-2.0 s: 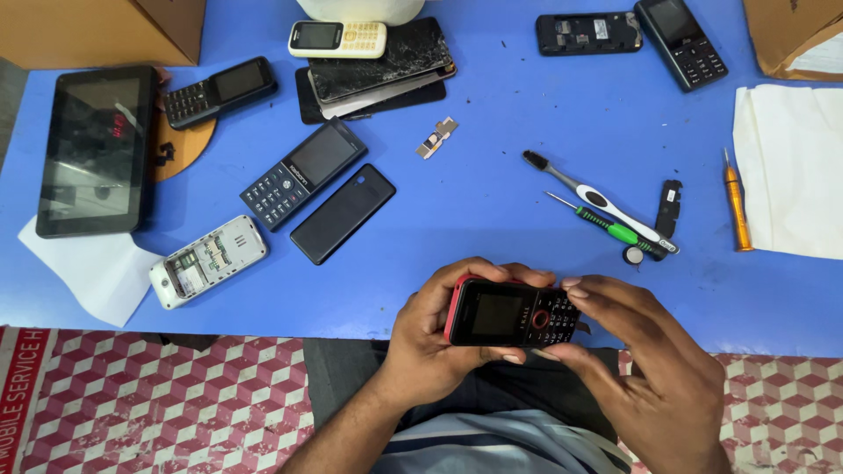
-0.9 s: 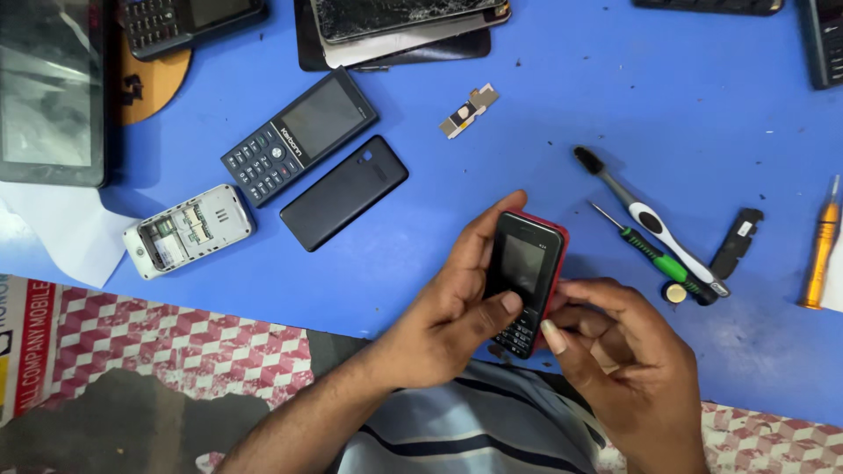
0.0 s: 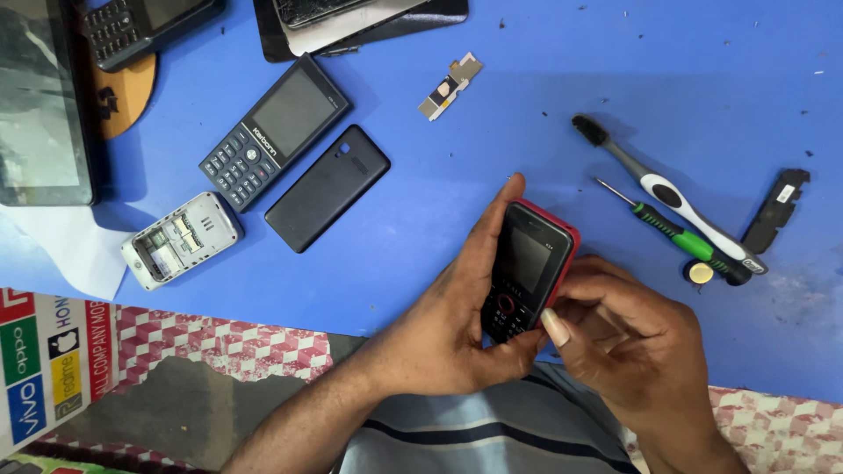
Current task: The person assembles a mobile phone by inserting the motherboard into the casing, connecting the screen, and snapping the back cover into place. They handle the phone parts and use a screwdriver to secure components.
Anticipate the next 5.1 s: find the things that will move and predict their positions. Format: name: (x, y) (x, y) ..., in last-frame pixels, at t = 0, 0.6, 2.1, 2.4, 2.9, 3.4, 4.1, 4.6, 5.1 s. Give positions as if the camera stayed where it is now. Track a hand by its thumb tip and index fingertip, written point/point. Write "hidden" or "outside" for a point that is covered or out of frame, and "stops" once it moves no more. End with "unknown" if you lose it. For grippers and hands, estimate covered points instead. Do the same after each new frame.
black phone front cover with keypad: (524, 274) (520, 279) (429, 224) (425, 216) (424, 226) (421, 212) stops
red phone casing: (536, 276) (534, 278) (529, 262) (537, 269) (526, 281) (531, 258) (549, 253) (531, 262) (517, 268)
phone motherboard with screen: hidden hidden (519, 270) (525, 278) (514, 290) (520, 272) (535, 265) (525, 260) (517, 258)
left hand: (531, 343)/(507, 181) (530, 344)/(512, 182) (484, 272)/(430, 153) (445, 254)/(410, 182) (449, 268)/(404, 205) (538, 335)/(496, 241) (529, 314)/(499, 250) (523, 310)/(489, 247) (514, 310)/(476, 245)
right hand: (553, 326)/(549, 286) (555, 315)/(550, 280) (558, 312)/(544, 265) (560, 312)/(545, 269) (547, 323)/(538, 278) (543, 313)/(541, 270) (547, 311)/(547, 264) (537, 314)/(530, 275) (527, 317)/(521, 280)

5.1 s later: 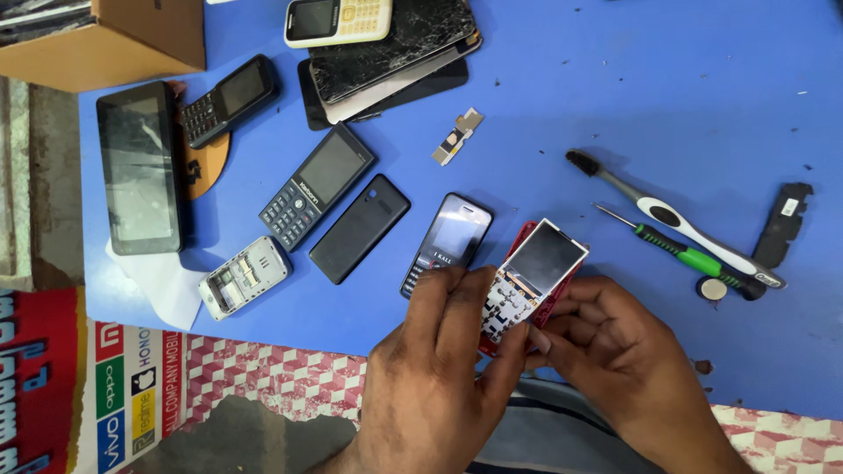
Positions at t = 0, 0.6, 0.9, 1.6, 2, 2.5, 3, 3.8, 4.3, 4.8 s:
red phone casing: (535, 291) (536, 292) (537, 291) (536, 301) (542, 305) (544, 311) (545, 310) (537, 315) (541, 318) (544, 327)
phone motherboard with screen: (528, 282) (520, 278) (523, 280) (523, 286) (520, 295) (512, 290) (518, 293) stops
left hand: (521, 329)/(483, 270) (509, 316)/(476, 266) (505, 314)/(478, 262) (509, 328)/(489, 270) (507, 337)/(492, 273) (501, 329)/(476, 273) (503, 331)/(483, 273) (509, 330)/(487, 273) (507, 335)/(482, 276) (521, 338)/(483, 287)
right hand: (545, 339)/(539, 302) (539, 337)/(539, 300) (538, 341)/(543, 287) (538, 349)/(566, 238) (599, 290)/(566, 253) (590, 293)/(558, 251) (586, 293)/(553, 254) (579, 296)/(549, 253) (585, 293)/(557, 262) (583, 293)/(557, 272)

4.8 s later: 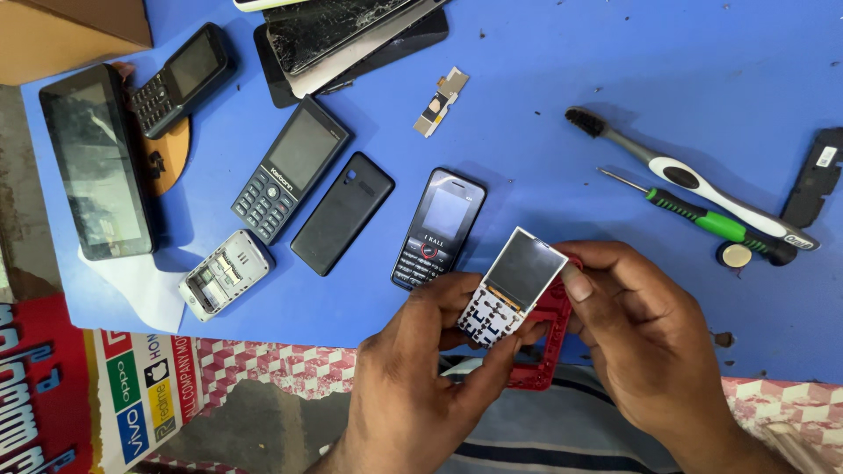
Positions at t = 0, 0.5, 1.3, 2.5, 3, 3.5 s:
left hand: (514, 338)/(469, 285) (520, 330)/(472, 276) (521, 329)/(464, 259) (516, 333)/(469, 269) (517, 330)/(469, 266) (509, 332)/(474, 264)
right hand: (582, 282)/(554, 259) (581, 287)/(548, 246) (591, 286)/(545, 246) (578, 290)/(542, 243) (575, 290)/(542, 245) (568, 290)/(542, 252)

